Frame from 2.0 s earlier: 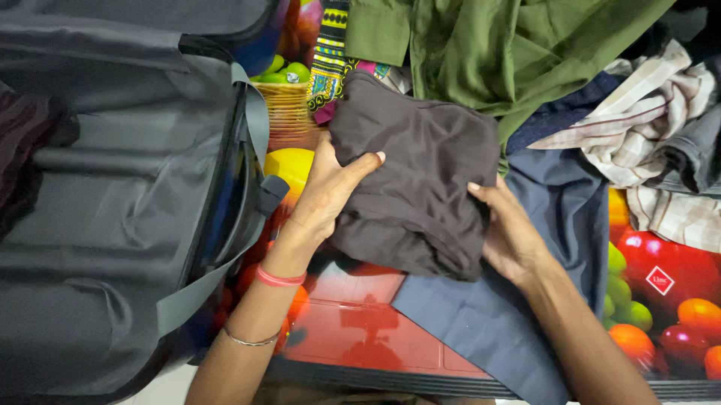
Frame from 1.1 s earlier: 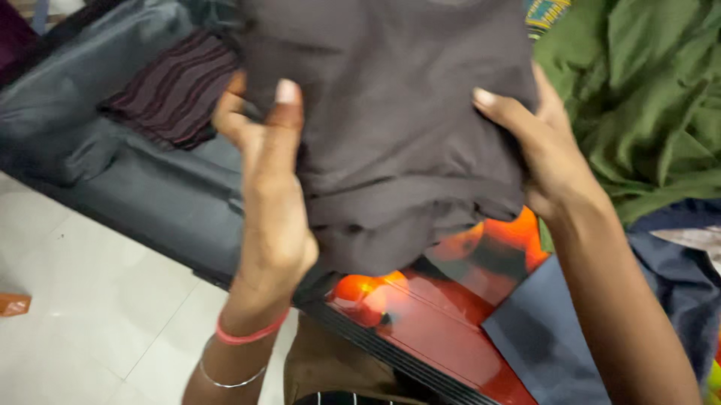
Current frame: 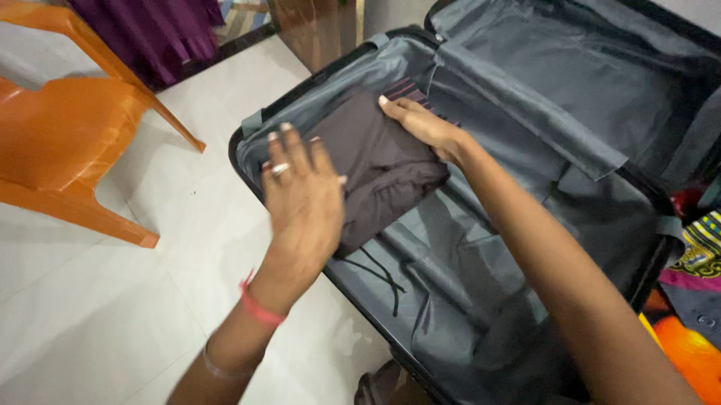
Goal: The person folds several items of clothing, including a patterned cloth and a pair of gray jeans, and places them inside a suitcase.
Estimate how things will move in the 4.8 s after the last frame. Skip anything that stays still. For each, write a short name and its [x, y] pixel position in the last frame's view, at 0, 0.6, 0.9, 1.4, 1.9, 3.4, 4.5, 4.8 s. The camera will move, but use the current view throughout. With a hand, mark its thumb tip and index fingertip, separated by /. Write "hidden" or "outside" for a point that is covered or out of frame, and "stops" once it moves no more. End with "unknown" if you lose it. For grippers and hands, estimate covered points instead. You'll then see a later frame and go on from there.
folded dark brown garment: [360, 169] [349, 183] [345, 181] [324, 157] [304, 149] stops
pink and yellow patterned cloth: [699, 250] [699, 250] [699, 250] [699, 250] [699, 250] [699, 250] outside outside
left hand: [339, 178]/[309, 137] [373, 240]/[339, 152] [356, 253]/[333, 157] [380, 187]/[327, 142] [550, 209]/[558, 145] outside outside outside
right hand: [385, 103]/[387, 113] [341, 161]/[331, 128] [336, 166]/[332, 128] [362, 172]/[356, 141] [577, 227]/[587, 175] outside outside outside

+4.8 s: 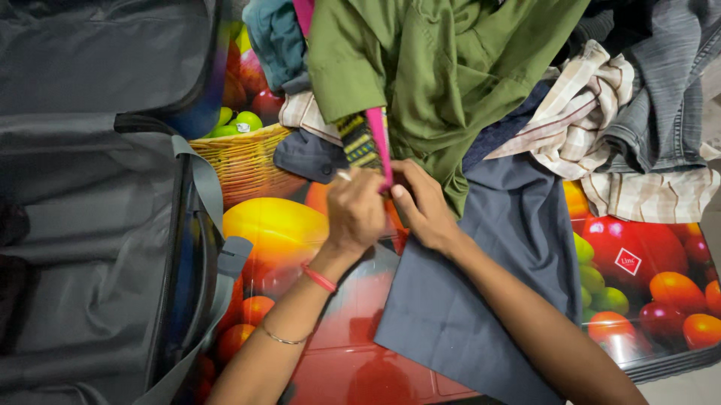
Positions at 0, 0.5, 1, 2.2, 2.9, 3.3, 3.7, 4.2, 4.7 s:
pink and yellow patterned cloth: [365, 144] [396, 155] [379, 171] [400, 185] [399, 230] [382, 219] [414, 249] [379, 223] [399, 240]
left hand: [373, 186]/[377, 186] [348, 171]/[356, 161] [319, 149]/[336, 140] [423, 242]/[412, 219] [362, 159]/[364, 155] [353, 164]/[365, 160] [409, 218]/[412, 214] [366, 157]/[361, 153] [382, 178]/[394, 165]
right hand: [394, 188]/[388, 167] [419, 166]/[401, 155] [404, 206]/[390, 212] [399, 211]/[400, 192] [394, 287]/[400, 269] [396, 229]/[400, 219] [426, 165]/[426, 157] [365, 260]/[356, 257] [415, 158]/[412, 156]

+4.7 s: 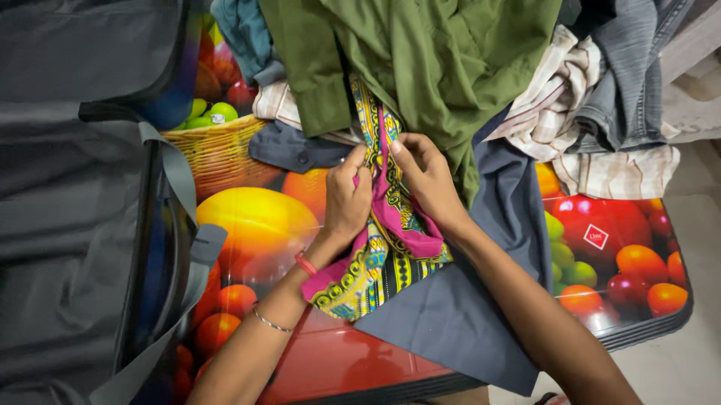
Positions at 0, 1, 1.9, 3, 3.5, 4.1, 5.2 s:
pink and yellow patterned cloth: [383, 231] [388, 197] [355, 206] [337, 197] [328, 187] [378, 158] [349, 194]
olive green shirt: [428, 62] outside outside outside stops
left hand: [364, 168]/[375, 155] [369, 164]/[378, 154] [351, 111]/[354, 111] [311, 71]/[312, 88] [298, 100]/[312, 63] [233, 40]/[214, 41] [268, 75]/[264, 74]
right hand: [396, 147]/[393, 145] [460, 39]/[456, 46] [378, 90]/[387, 54] [384, 112]/[370, 85] [367, 106]/[349, 74] [477, 51]/[486, 4] [417, 92]/[427, 83]

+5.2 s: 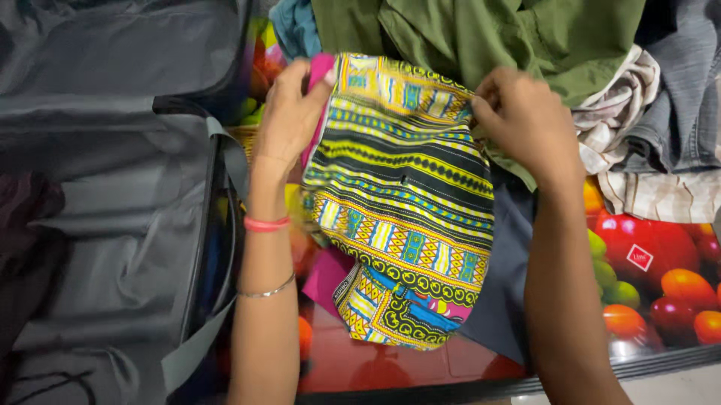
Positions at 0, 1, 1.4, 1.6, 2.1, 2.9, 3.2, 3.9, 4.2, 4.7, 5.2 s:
pink and yellow patterned cloth: [397, 197] [426, 195] [431, 196] [436, 210] [444, 195] [429, 181] [445, 172] [417, 185] [461, 163] [468, 183] [475, 174]
left hand: [328, 79]/[322, 77] [371, 94]/[353, 23] [384, 42]/[376, 40] [424, 58]/[415, 52] [394, 117]/[426, 89] [378, 60]/[354, 52] [371, 91]/[353, 87] [385, 59]/[357, 47] [375, 116]/[359, 88] [423, 80]/[422, 68] [389, 60]/[375, 45]
right hand: [475, 101]/[484, 93] [514, 51]/[510, 39] [566, 35]/[554, 6] [442, 74]/[471, 17] outside/[528, 5] outside outside [424, 186]/[402, 144] [631, 96]/[604, 48] [467, 116]/[508, 25] [520, 47]/[551, 19]

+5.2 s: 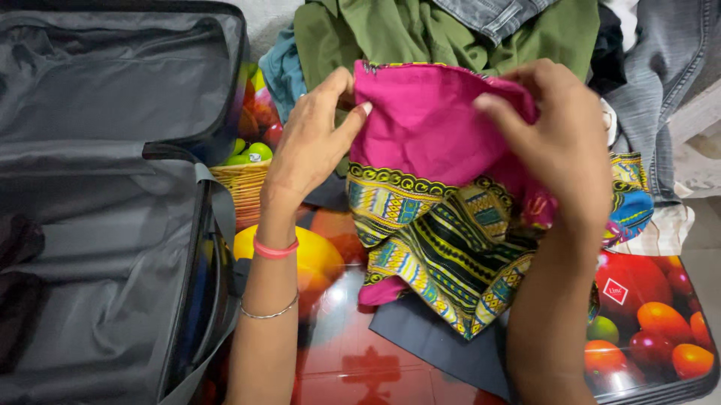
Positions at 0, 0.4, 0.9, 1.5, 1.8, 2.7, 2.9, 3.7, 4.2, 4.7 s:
pink and yellow patterned cloth: [451, 208] [457, 243] [466, 209] [473, 176] [426, 166] [322, 193] [348, 190] [384, 204] [394, 201] [397, 232]
left hand: [368, 105]/[355, 92] [429, 155]/[416, 148] [392, 173]/[379, 144] [299, 104]/[283, 105] [160, 49]/[177, 50] [128, 67]/[115, 46] [205, 57]/[212, 68] [219, 45]/[238, 76] [324, 67]/[318, 82] [416, 107]/[407, 96]
right hand: [484, 96]/[510, 72] [421, 164]/[432, 114] [607, 36]/[597, 46] outside/[694, 48] [552, 138]/[548, 104] [348, 214]/[336, 197] [411, 130]/[424, 110] [571, 96]/[575, 96] [469, 87]/[460, 91] [430, 107]/[417, 101]

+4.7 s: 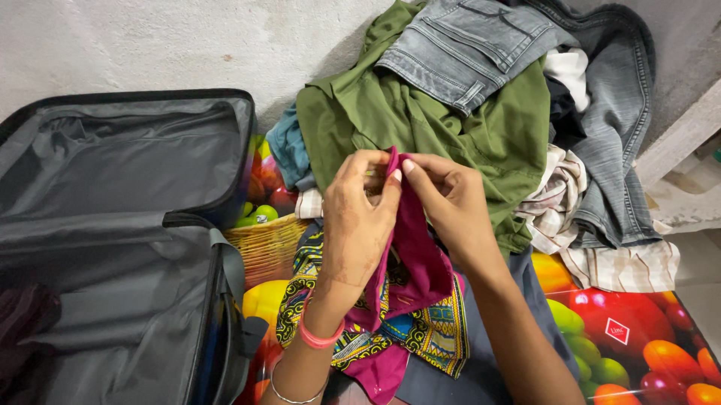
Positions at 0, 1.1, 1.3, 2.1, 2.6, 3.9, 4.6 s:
pink and yellow patterned cloth: [389, 281] [399, 238] [398, 239] [390, 277] [366, 262] [385, 209] [397, 234]
left hand: [394, 170]/[386, 161] [342, 165]/[351, 153] [361, 168]/[357, 161] [412, 201]/[374, 128] [329, 140]/[311, 144] [207, 134]/[196, 157] [184, 139]/[183, 155]
right hand: [407, 169]/[396, 164] [529, 141]/[515, 132] [524, 125]/[512, 122] [435, 166]/[417, 154] [388, 207]/[395, 173] [487, 163]/[483, 139] [497, 192]/[487, 179]

